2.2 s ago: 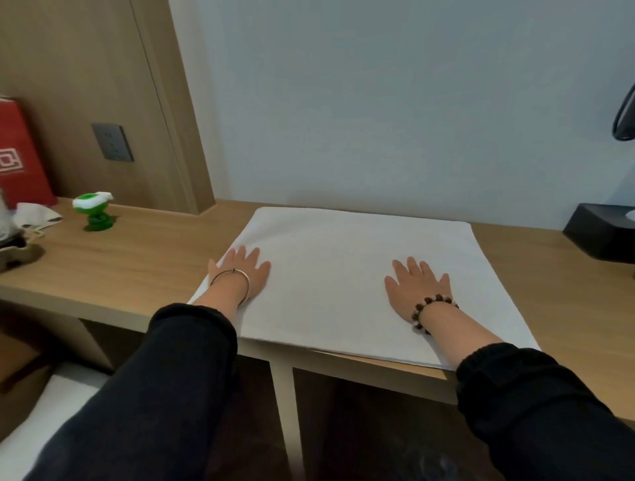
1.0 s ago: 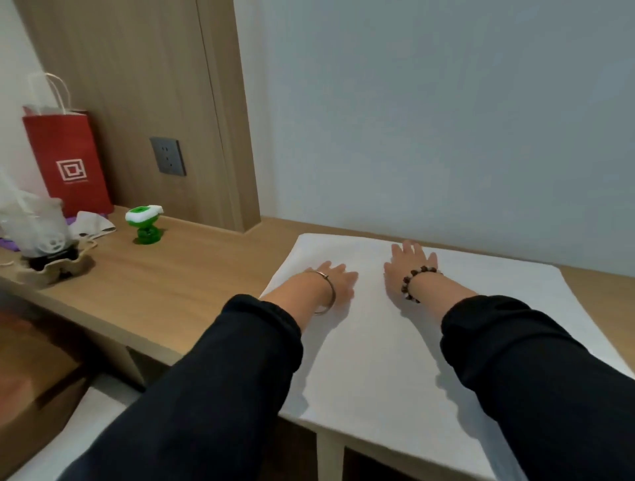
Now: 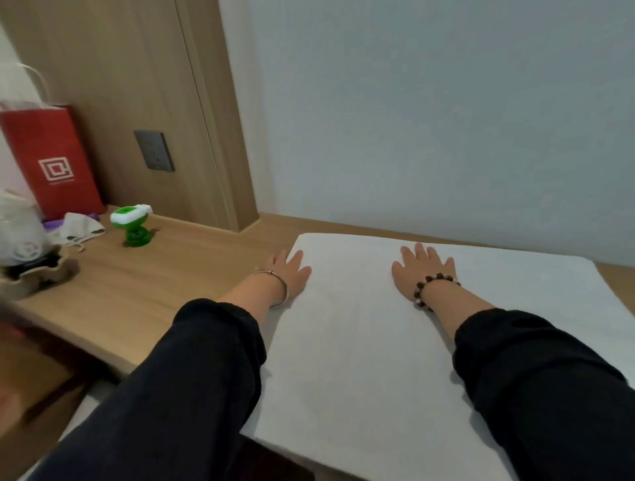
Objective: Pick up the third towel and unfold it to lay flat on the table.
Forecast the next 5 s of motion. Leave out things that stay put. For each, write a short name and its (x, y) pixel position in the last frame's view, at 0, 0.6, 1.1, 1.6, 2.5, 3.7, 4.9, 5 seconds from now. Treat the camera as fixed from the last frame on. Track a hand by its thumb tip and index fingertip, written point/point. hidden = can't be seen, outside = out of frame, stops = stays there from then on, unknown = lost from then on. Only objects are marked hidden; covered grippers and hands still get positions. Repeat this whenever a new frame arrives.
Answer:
white towel: (432, 332) (452, 356) (508, 389) (494, 341) (459, 390) (451, 385) (443, 390) (434, 382)
left hand: (303, 267)/(294, 251) (253, 337)/(235, 339) (320, 284)/(312, 292) (601, 474)/(577, 418) (367, 348)/(382, 326) (344, 323)/(339, 323) (451, 370)/(446, 319) (451, 370)/(446, 320)
right hand: (399, 260)/(406, 245) (355, 353)/(354, 317) (463, 365)/(464, 325) outside (579, 278)/(591, 224) (621, 328)/(616, 329) unknown

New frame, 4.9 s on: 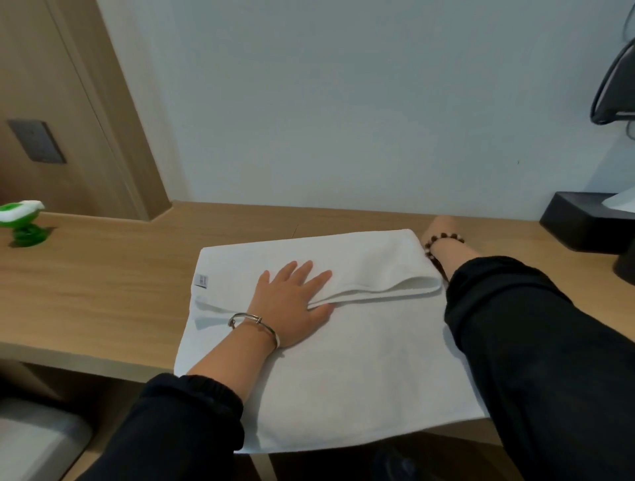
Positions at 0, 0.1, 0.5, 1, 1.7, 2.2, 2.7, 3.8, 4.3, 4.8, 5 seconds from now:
white towel: (332, 322) (334, 323) (330, 320) (330, 320) (335, 320) (329, 322) (324, 285) (328, 293) stops
left hand: (330, 302)/(328, 267) (330, 302)/(328, 267) (302, 291)/(301, 293) (291, 293)/(292, 296) (287, 303)/(294, 303) (241, 300)/(230, 305) (237, 261)/(241, 255) (228, 331)/(249, 297) (211, 313)/(221, 306) (205, 299)/(206, 301) (202, 326)/(206, 300)

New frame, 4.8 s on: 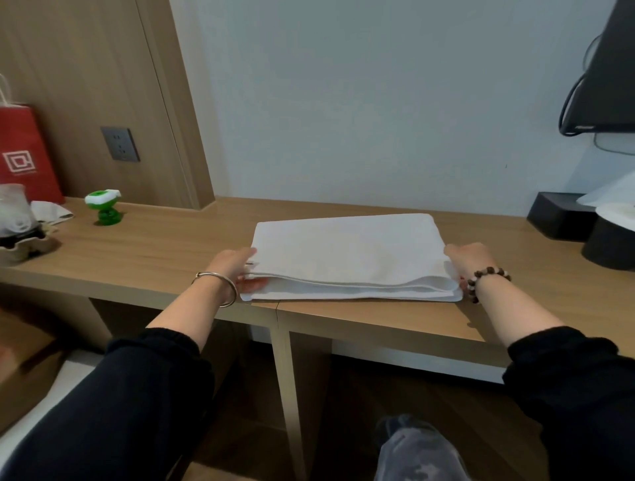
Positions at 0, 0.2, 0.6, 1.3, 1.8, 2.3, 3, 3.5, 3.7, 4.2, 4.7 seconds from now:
white towel: (350, 256) (349, 256) (350, 255) (348, 253) (356, 276) (355, 285) (351, 287) (297, 284) (297, 285) (293, 286) (293, 288)
left hand: (258, 257)/(256, 260) (254, 277)/(256, 260) (268, 255)/(264, 261) (273, 219)/(281, 218) (268, 249)/(277, 245) (277, 219)/(277, 225) (266, 226)/(270, 240) (347, 238)/(340, 229) (348, 246)/(341, 231) stops
right hand: (449, 252)/(451, 267) (446, 268)/(449, 263) (429, 253)/(428, 256) (411, 222)/(405, 218) (424, 237)/(426, 237) (422, 210)/(425, 223) (427, 226)/(418, 218) (397, 246)/(391, 246) (406, 247)/(394, 247) (405, 246)/(399, 251) (386, 237)/(390, 248)

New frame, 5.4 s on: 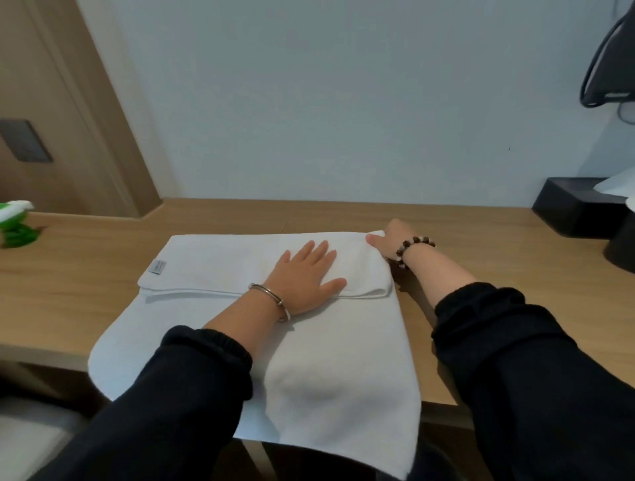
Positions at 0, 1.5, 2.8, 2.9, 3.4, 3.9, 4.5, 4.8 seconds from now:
white towel: (273, 322) (271, 317) (271, 323) (268, 320) (303, 315) (324, 313) (342, 308) (342, 307)
left hand: (340, 277)/(332, 247) (381, 280)/(373, 290) (370, 292)/(384, 283) (362, 284)/(369, 284) (306, 266)/(302, 242) (289, 264)/(288, 242) (257, 274)/(255, 255) (181, 278)/(194, 256)
right hand: (367, 231)/(389, 249) (384, 253)/(401, 280) (379, 232)/(386, 247) (380, 228)/(393, 224) (360, 253)/(377, 233) (365, 241)/(385, 224) (292, 252)/(304, 232) (300, 253)/(303, 233)

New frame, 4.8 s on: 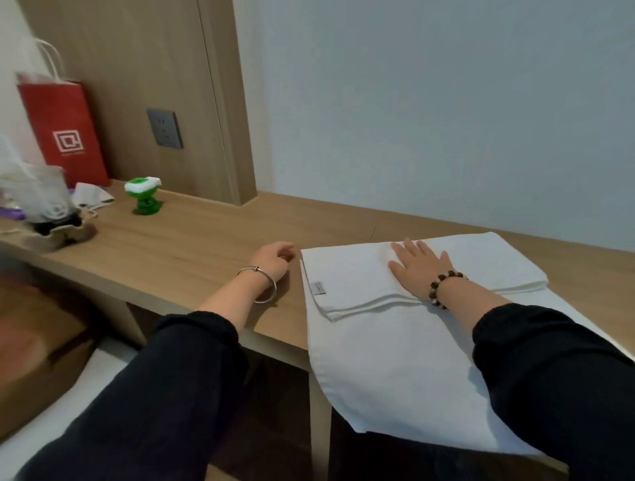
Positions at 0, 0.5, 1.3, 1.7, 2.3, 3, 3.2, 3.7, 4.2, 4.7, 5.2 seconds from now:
white towel: (427, 322) (430, 320) (434, 321) (433, 320) (430, 320) (430, 296) (431, 296) (431, 296) (430, 295) (428, 292) (434, 296)
left hand: (281, 265)/(292, 247) (300, 254)/(309, 257) (317, 253)/(299, 254) (307, 269)/(303, 230) (367, 276)/(360, 254) (387, 248)/(382, 251) (384, 268)/(378, 263) (369, 259)/(367, 263) (371, 257)/(360, 260) (373, 248)/(371, 253) (376, 259)/(376, 264)
right hand: (392, 261)/(393, 243) (393, 261)/(394, 244) (397, 262)/(394, 243) (400, 261)/(398, 242) (399, 263)/(398, 243) (418, 247)/(418, 233) (410, 266)/(404, 247) (415, 262)/(417, 265) (430, 261)/(415, 261) (430, 262)/(409, 256) (436, 270)/(437, 277)

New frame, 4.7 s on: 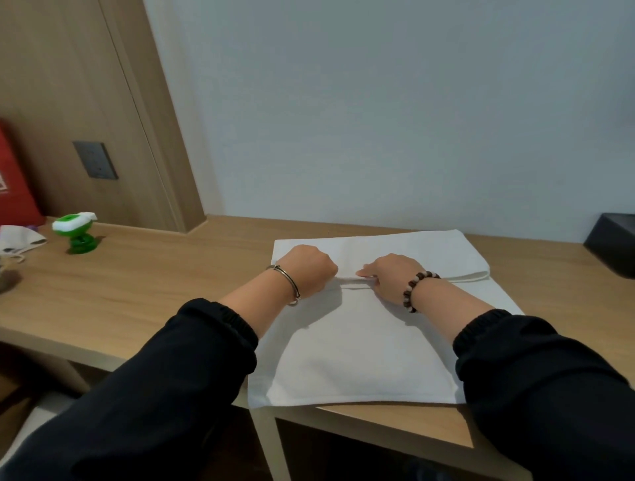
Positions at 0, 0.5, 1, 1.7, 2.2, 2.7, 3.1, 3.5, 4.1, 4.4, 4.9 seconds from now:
white towel: (377, 303) (383, 306) (381, 312) (373, 322) (374, 292) (387, 300) (394, 306) (394, 312) (338, 302) (334, 299) (330, 294)
left hand: (314, 266)/(314, 271) (319, 277)/(321, 282) (344, 262)/(340, 245) (315, 258)/(314, 235) (304, 220)/(303, 216) (279, 293)/(286, 293) (288, 323)/(293, 308) (294, 332)/(294, 321) (301, 293)/(303, 272) (318, 286)/(311, 276) (311, 292)/(319, 274)
right hand: (373, 274)/(355, 269) (379, 281)/(381, 288) (372, 264)/(377, 251) (405, 254)/(396, 231) (416, 221)/(419, 215) (468, 292)/(453, 280) (476, 323)/(457, 310) (410, 351)/(412, 335) (426, 289)/(416, 294) (398, 314)/(392, 306) (432, 328)/(413, 303)

